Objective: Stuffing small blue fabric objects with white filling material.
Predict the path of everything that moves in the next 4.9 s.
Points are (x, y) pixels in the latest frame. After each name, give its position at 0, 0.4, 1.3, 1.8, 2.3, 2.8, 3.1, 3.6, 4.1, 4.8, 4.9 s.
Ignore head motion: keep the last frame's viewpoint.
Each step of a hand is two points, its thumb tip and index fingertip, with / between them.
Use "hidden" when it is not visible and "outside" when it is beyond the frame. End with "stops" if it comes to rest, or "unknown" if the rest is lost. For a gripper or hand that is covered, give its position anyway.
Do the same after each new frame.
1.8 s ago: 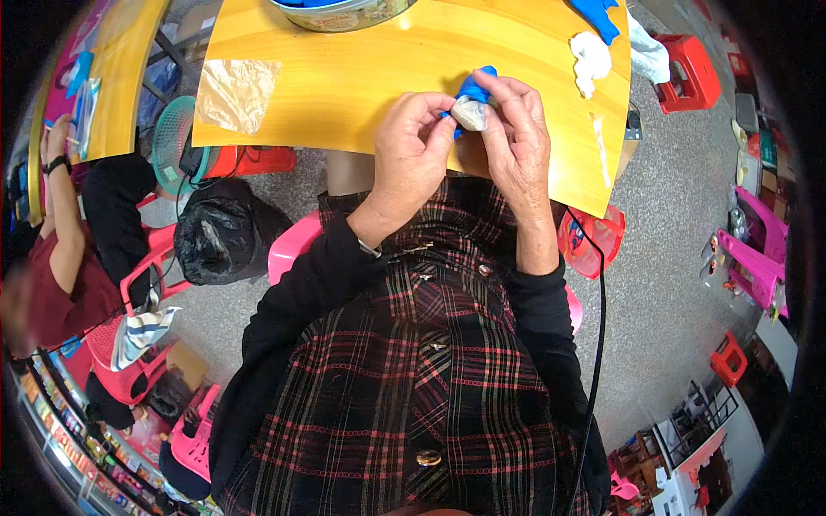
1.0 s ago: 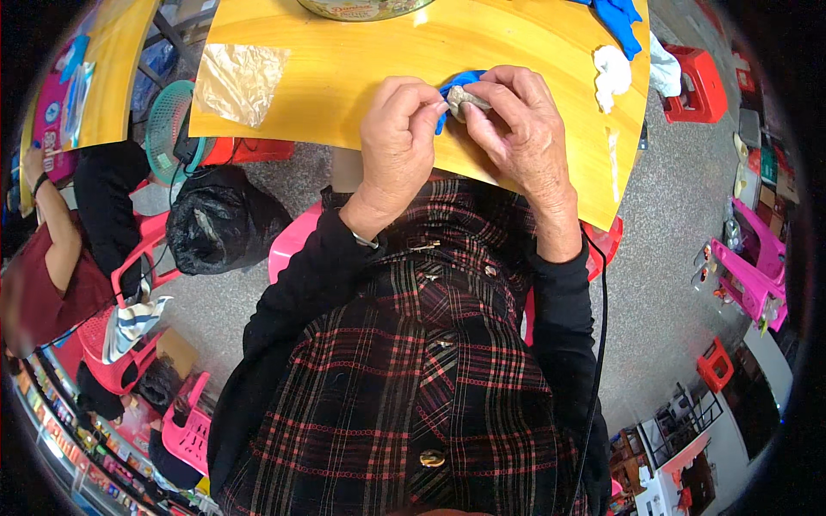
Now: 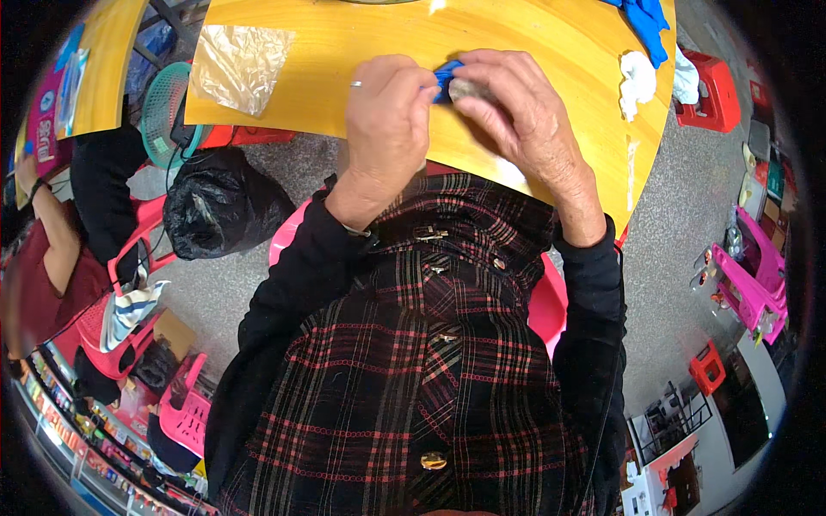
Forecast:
small blue fabric pouch: (447, 80) (444, 76) (435, 76) (424, 76) (422, 49) (422, 46) (425, 49) (417, 59) (439, 58) (457, 88) (466, 95)
wad of white filling: (467, 90) (460, 98) (456, 88) (459, 84) (456, 74) (459, 68) (460, 65) (452, 71) (479, 72) (501, 97) (510, 103)
left hand: (432, 92)/(431, 83) (423, 96)/(422, 88) (425, 94)/(418, 85) (423, 92)/(416, 69) (428, 84)/(421, 75) (429, 75)/(422, 74) (430, 77)/(422, 77) (424, 77)/(417, 75) (438, 85)/(437, 75) (458, 93)/(462, 66) (455, 89)/(470, 69)
right hand: (462, 109)/(464, 73) (465, 105)/(459, 81) (463, 105)/(454, 86) (462, 105)/(449, 77) (457, 83)/(449, 59) (457, 84)/(461, 54) (455, 84)/(453, 58) (450, 88)/(441, 68) (461, 84)/(460, 63) (475, 105)/(478, 72) (479, 112)/(478, 81)

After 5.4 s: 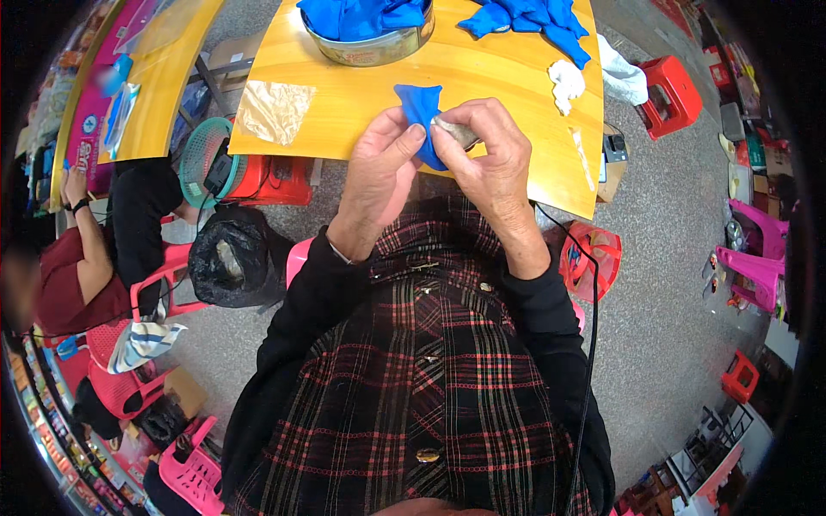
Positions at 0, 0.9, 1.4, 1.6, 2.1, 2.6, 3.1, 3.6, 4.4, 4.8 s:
small blue fabric pouch: (423, 121) (436, 172) (421, 177) (413, 170) (427, 172) (424, 172) (420, 162) (419, 142) (432, 138) (437, 144)
wad of white filling: (456, 132) (464, 180) (442, 203) (434, 201) (446, 185) (443, 175) (439, 170) (443, 161) (450, 148) (451, 140)
left hand: (415, 127)/(422, 108) (435, 186)/(449, 154) (403, 165)/(431, 150) (392, 155)/(430, 144) (415, 163)/(407, 130) (420, 148)/(428, 143) (410, 149)/(414, 134) (423, 167)/(416, 158) (435, 152)/(426, 139) (425, 134)/(432, 122)
right hand: (439, 130)/(451, 116) (472, 197)/(466, 148) (452, 208)/(445, 186) (438, 209)/(432, 186) (450, 179)/(444, 159) (448, 175)/(448, 148) (445, 176)/(439, 158) (444, 167)/(440, 148) (454, 151)/(450, 133) (454, 139)/(455, 122)

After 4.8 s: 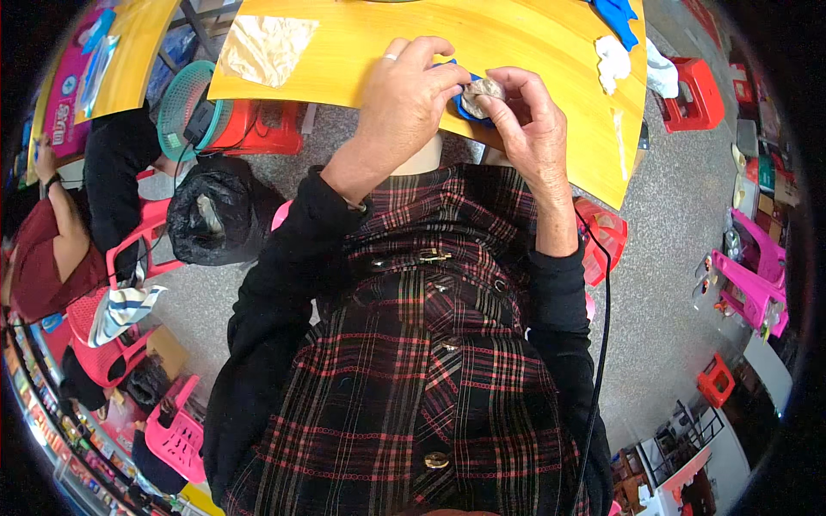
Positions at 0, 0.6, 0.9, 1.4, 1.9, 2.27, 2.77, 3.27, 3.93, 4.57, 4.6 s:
small blue fabric pouch: (465, 99) (460, 90) (459, 98) (448, 105) (444, 84) (441, 70) (423, 88) (403, 95) (386, 67) (397, 83) (398, 82)
wad of white filling: (481, 97) (479, 96) (475, 97) (458, 101) (459, 86) (447, 85) (434, 84) (422, 89) (431, 79) (417, 96) (419, 95)
left hand: (451, 86)/(461, 72) (448, 78)/(452, 71) (445, 81)/(449, 75) (441, 82)/(444, 76) (459, 137)/(435, 114) (424, 103)/(420, 89) (411, 100)/(407, 88) (394, 100)/(388, 92) (381, 87)/(387, 63) (384, 89)/(398, 56) (384, 88)/(399, 55)
right hand: (486, 97)/(489, 77) (467, 105)/(471, 80) (473, 103)/(467, 86) (466, 102)/(456, 87) (461, 85)/(464, 74) (448, 102)/(451, 50) (443, 89)/(438, 68) (424, 102)/(422, 84) (422, 99)/(424, 57) (422, 125)/(419, 98) (421, 124)/(420, 95)

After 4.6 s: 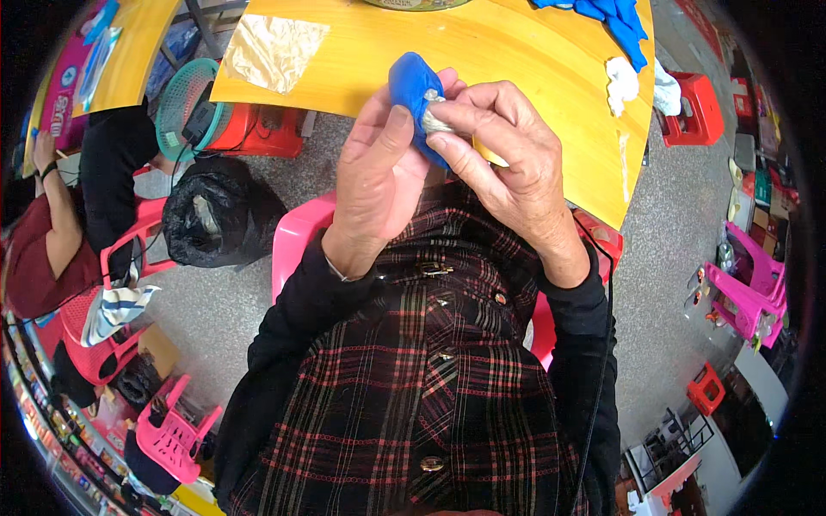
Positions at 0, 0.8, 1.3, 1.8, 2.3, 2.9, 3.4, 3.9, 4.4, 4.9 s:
small blue fabric pouch: (416, 99) (416, 110) (414, 109) (422, 106) (439, 132) (445, 133) (469, 110) (473, 96) (460, 106) (440, 111)
wad of white filling: (436, 115) (437, 118) (448, 133) (466, 119) (459, 134) (464, 134) (480, 124) (474, 113) (467, 107) (459, 108)
left hand: (402, 105)/(416, 70) (377, 77)/(434, 68) (387, 96)/(426, 69) (432, 128)/(436, 92) (424, 122)/(447, 95) (441, 134)/(467, 108) (461, 151)/(438, 113) (453, 134)/(450, 128) (444, 130)/(445, 122) (432, 133)/(432, 126)
right hand: (437, 144)/(438, 115) (445, 154)/(443, 127) (441, 157)/(430, 113) (452, 127)/(452, 95) (470, 151)/(455, 125) (478, 148)/(464, 106) (477, 118)/(479, 89) (477, 104)/(494, 78) (473, 129)/(467, 108) (460, 126)/(457, 118)

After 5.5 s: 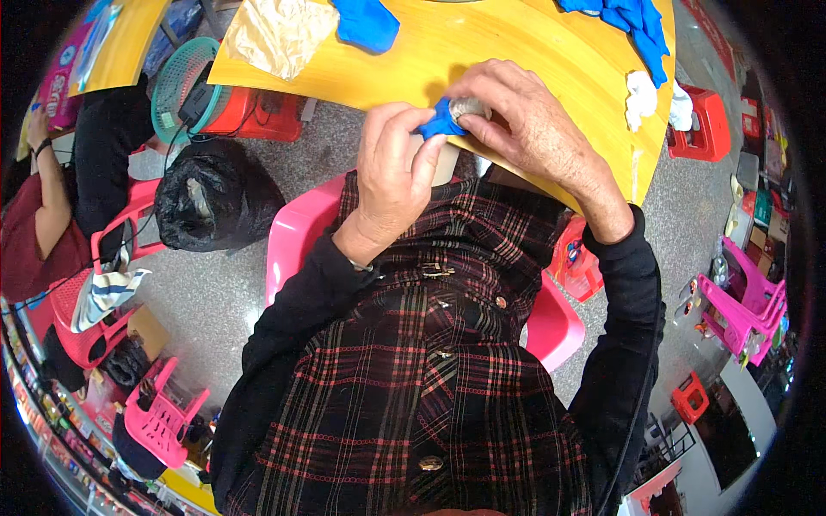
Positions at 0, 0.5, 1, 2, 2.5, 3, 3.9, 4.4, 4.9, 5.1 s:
small blue fabric pouch: (443, 120) (455, 106) (453, 103) (430, 76) (430, 81) (424, 89) (431, 95) (442, 83) (453, 92) (458, 94)
wad of white filling: (467, 108) (461, 126) (447, 123) (430, 100) (426, 102) (413, 106) (415, 114) (428, 104) (443, 105) (452, 104)
left hand: (437, 136)/(432, 118) (454, 119)/(441, 91) (452, 123)/(439, 89) (418, 86)/(416, 65) (418, 91)/(420, 61) (419, 96)/(411, 74) (434, 114)/(423, 84) (452, 113)/(429, 84) (437, 139)/(418, 88) (432, 137)/(424, 119)
right hand: (472, 126)/(455, 97) (486, 122)/(483, 78) (467, 102)/(463, 98) (456, 114)/(464, 104) (450, 110)/(457, 106) (447, 128)/(460, 128) (451, 125)/(454, 125) (455, 121)/(459, 113) (437, 118)/(461, 76) (452, 113)/(471, 68)

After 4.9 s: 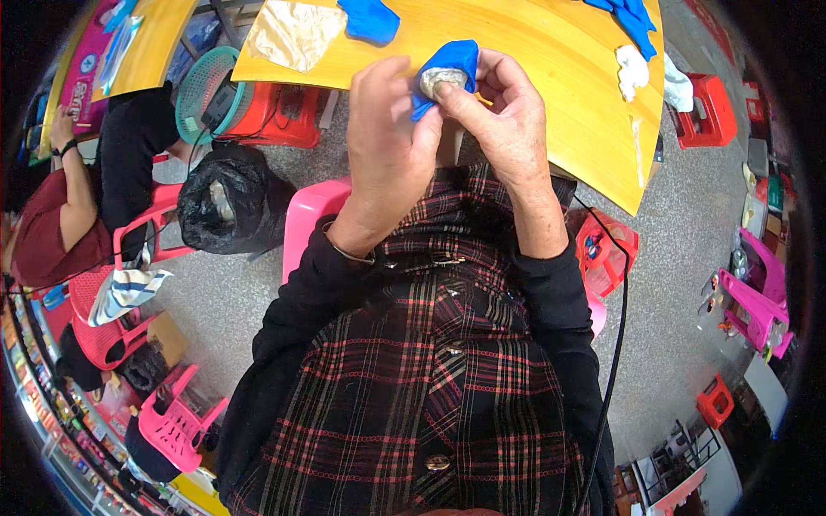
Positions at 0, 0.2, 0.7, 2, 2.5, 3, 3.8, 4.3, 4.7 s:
small blue fabric pouch: (449, 70) (454, 70) (462, 75) (477, 84) (475, 94) (459, 103) (449, 113) (437, 85) (434, 85)
wad of white filling: (441, 81) (450, 80) (461, 82) (469, 93) (494, 93) (476, 101) (452, 103) (461, 86) (458, 90)
left hand: (439, 112)/(417, 64) (435, 110)/(424, 91) (443, 122)/(439, 115) (444, 99)/(440, 94) (458, 110)/(444, 86) (439, 96)/(431, 79) (424, 86)/(421, 79) (411, 79)/(437, 57) (402, 77)/(430, 55)
right hand: (436, 91)/(456, 57) (449, 85)/(464, 50) (445, 89)/(466, 42) (461, 97)/(468, 49) (485, 87)/(481, 85) (475, 92)/(476, 64) (442, 135)/(445, 98) (446, 121)/(459, 72) (440, 122)/(456, 80)

